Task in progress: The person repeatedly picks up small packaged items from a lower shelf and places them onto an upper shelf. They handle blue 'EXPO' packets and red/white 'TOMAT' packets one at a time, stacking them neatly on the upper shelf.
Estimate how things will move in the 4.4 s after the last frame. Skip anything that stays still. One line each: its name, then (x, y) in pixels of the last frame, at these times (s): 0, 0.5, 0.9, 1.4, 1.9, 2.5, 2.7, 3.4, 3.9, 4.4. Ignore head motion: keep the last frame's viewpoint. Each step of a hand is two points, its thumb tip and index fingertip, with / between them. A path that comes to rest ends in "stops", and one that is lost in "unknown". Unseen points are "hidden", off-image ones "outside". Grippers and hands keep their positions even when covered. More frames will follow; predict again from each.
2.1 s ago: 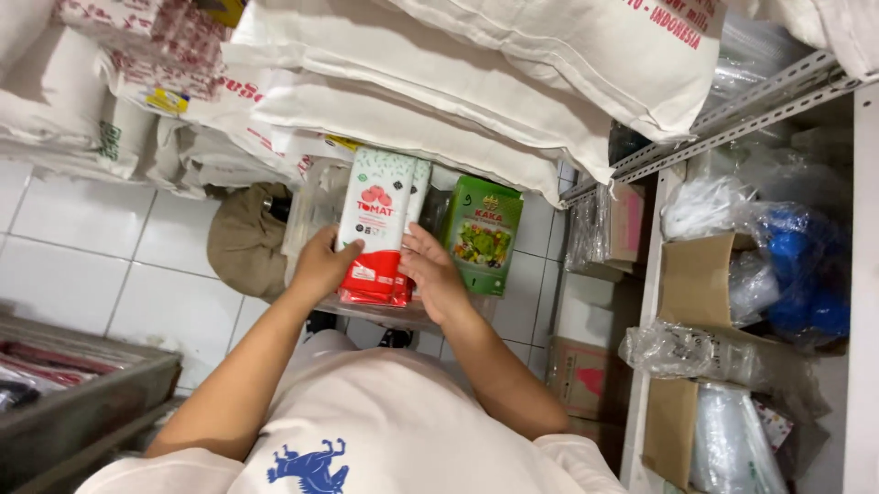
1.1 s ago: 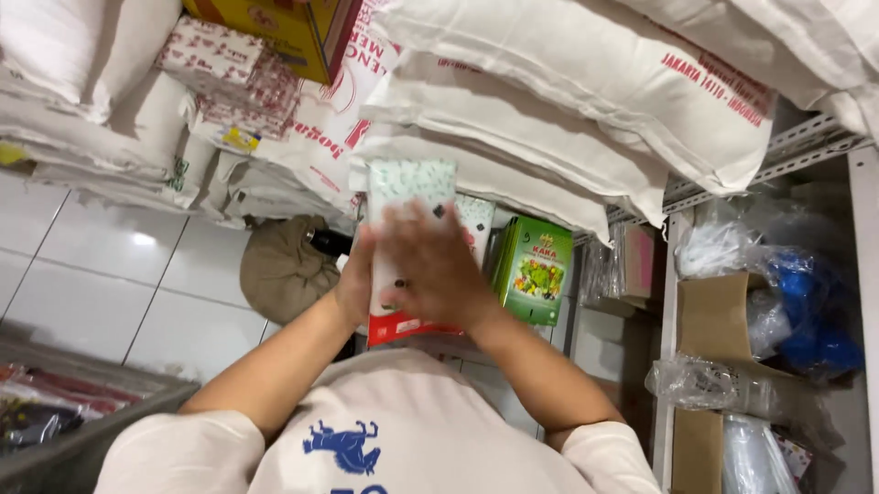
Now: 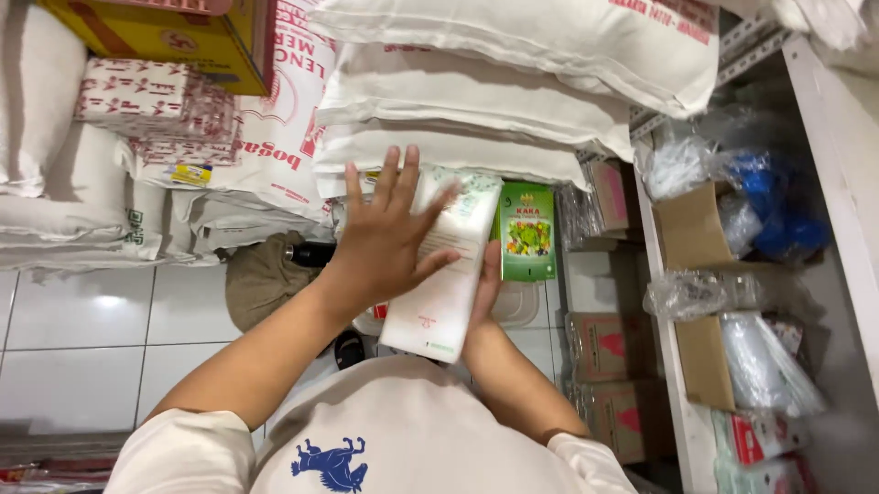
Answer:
red and white TOMAT packet: (442, 265) (479, 280) (543, 285) (757, 362) outside outside outside outside stops
red and white TOMAT packet: (446, 255) (446, 255) (446, 255) (446, 255) (446, 255) (446, 255) (446, 255) (446, 255) (446, 255) (484, 259)
left hand: (459, 260)/(447, 177) (464, 288)/(458, 227) (519, 288)/(517, 265) (729, 294)/(727, 292) outside outside outside outside (806, 341)/(799, 315) (518, 260)/(506, 240)
right hand: (503, 240)/(445, 204) (514, 250)/(471, 227) (543, 309)/(576, 260) (739, 427)/(720, 397) outside outside outside outside (863, 380)/(833, 352) (584, 297)/(559, 283)

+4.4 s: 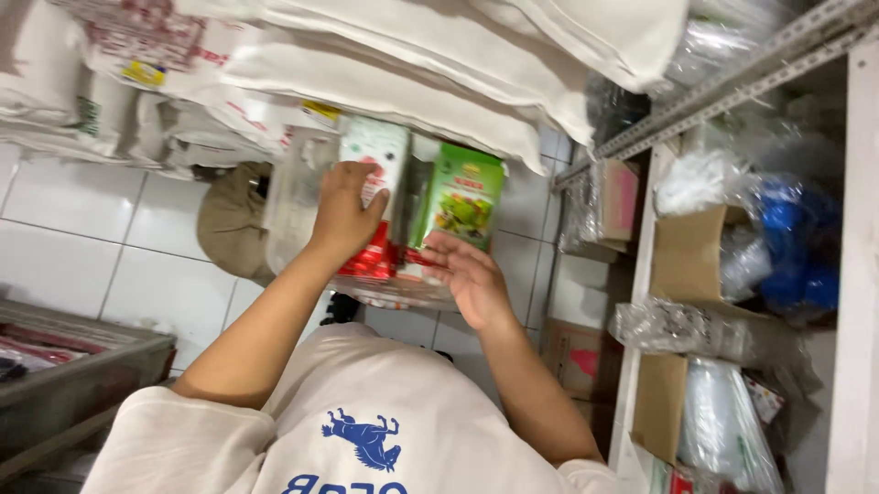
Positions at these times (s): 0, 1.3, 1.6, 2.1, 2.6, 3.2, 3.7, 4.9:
red and white TOMAT packet: (371, 195) (359, 196) (357, 203) (412, 163) (424, 221) (392, 214) (437, 233) outside
left hand: (382, 196)/(373, 169) (299, 134)/(373, 159) (305, 135)/(370, 157) (384, 241)/(418, 208) (433, 188)/(441, 89) (417, 172)/(428, 155) (470, 149)/(480, 161) outside
right hand: (455, 255)/(438, 236) (295, 237)/(309, 162) (327, 159)/(374, 105) (398, 164)/(423, 125) (484, 226)/(460, 189) (400, 212)/(436, 162) (414, 309)/(414, 291) outside

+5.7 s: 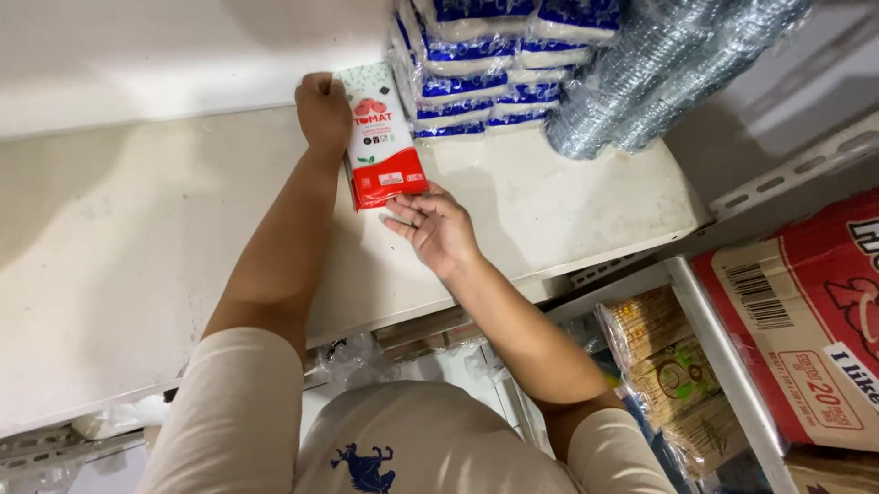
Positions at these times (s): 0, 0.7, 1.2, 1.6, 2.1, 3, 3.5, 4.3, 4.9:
red and white TOMAT packet: (379, 134) (375, 159) stops
left hand: (338, 82)/(334, 83) (279, 130)/(260, 115) outside outside outside outside outside outside outside
right hand: (421, 202)/(413, 181) (412, 249)/(403, 226) outside/(315, 481) outside outside outside outside outside outside

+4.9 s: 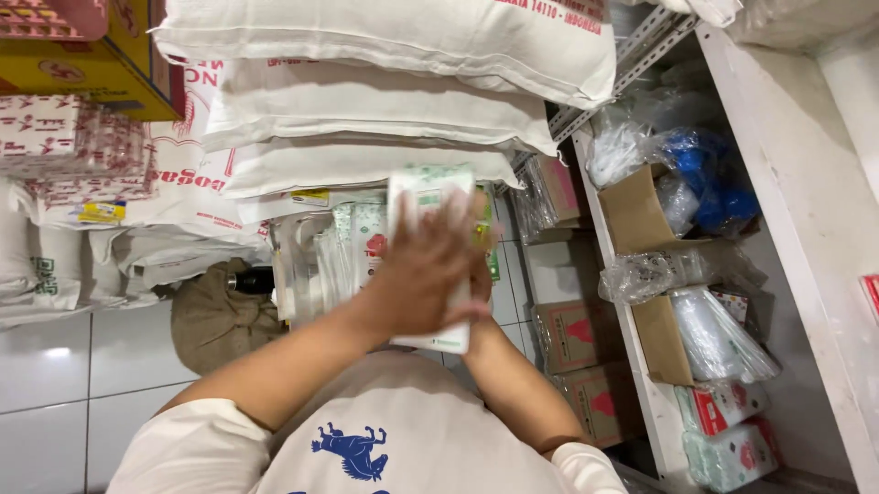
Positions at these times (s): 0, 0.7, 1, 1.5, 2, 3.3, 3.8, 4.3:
red and white TOMAT packet: (431, 258) (457, 289) (522, 297) (725, 344) outside outside outside outside
left hand: (483, 299)/(486, 233) (442, 241)/(452, 230) (509, 233)/(521, 229) (734, 285)/(736, 285) outside outside outside (714, 294)/(713, 291)
right hand: (480, 245)/(428, 214) (444, 313)/(498, 262) (504, 369)/(494, 351) (685, 408)/(668, 398) (833, 418)/(810, 412) outside outside (789, 352)/(780, 333)

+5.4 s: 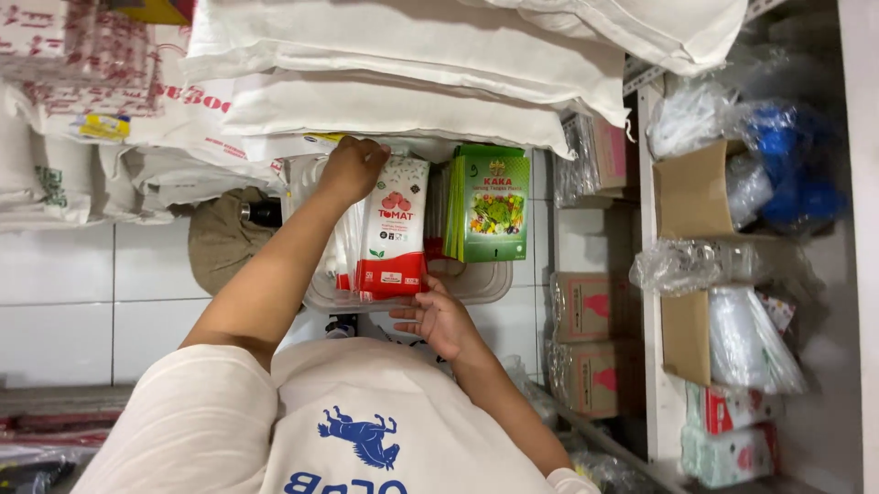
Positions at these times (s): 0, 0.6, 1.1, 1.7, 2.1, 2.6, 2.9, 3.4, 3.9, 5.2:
red and white TOMAT packet: (394, 226) (375, 239) (325, 213) (382, 238) (411, 211) (426, 225) (425, 248) (468, 287) (607, 325) outside
left hand: (386, 152)/(380, 152) (346, 163)/(349, 159) (261, 178)/(366, 160) (339, 243)/(385, 188) (414, 265)/(428, 197) (421, 220)/(400, 123) (460, 255)/(470, 177) (480, 248)/(489, 233) (656, 280)/(652, 277) outside
right hand: (421, 293)/(414, 272) (409, 286)/(404, 264) (352, 308)/(363, 261) (330, 260)/(342, 180) (399, 243)/(399, 175) (487, 220)/(418, 179) (472, 247)/(427, 210) (480, 296)/(538, 251) (642, 403)/(628, 365) outside

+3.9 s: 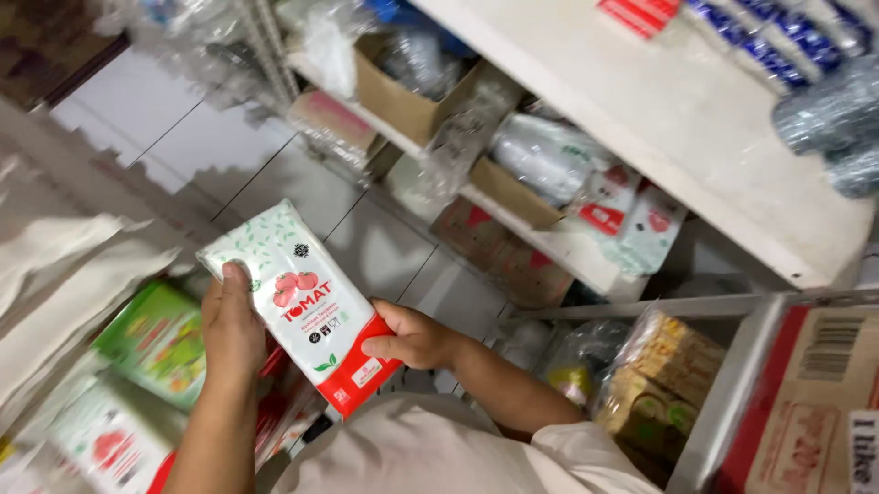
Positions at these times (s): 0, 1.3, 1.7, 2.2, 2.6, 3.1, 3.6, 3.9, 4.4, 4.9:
red and white TOMAT packet: (305, 307) outside outside outside outside outside outside hidden hidden hidden
red and white TOMAT packet: (113, 446) (113, 446) (113, 446) (113, 446) (113, 446) (113, 446) (113, 446) (113, 446) (120, 346) (87, 372)
left hand: (226, 269)/(257, 252) outside outside outside (553, 9)/(561, 23) (384, 123)/(398, 138) (252, 224)/(264, 234) (97, 360)/(107, 352) (116, 377)/(111, 371) (40, 403)/(92, 374)
right hand: (368, 345)/(346, 320) outside outside (739, 49)/(750, 30) (684, 79)/(673, 73) (547, 119)/(536, 120) (365, 216)/(355, 216) (233, 302)/(220, 303) (162, 347)/(164, 324) (105, 370)/(103, 359)

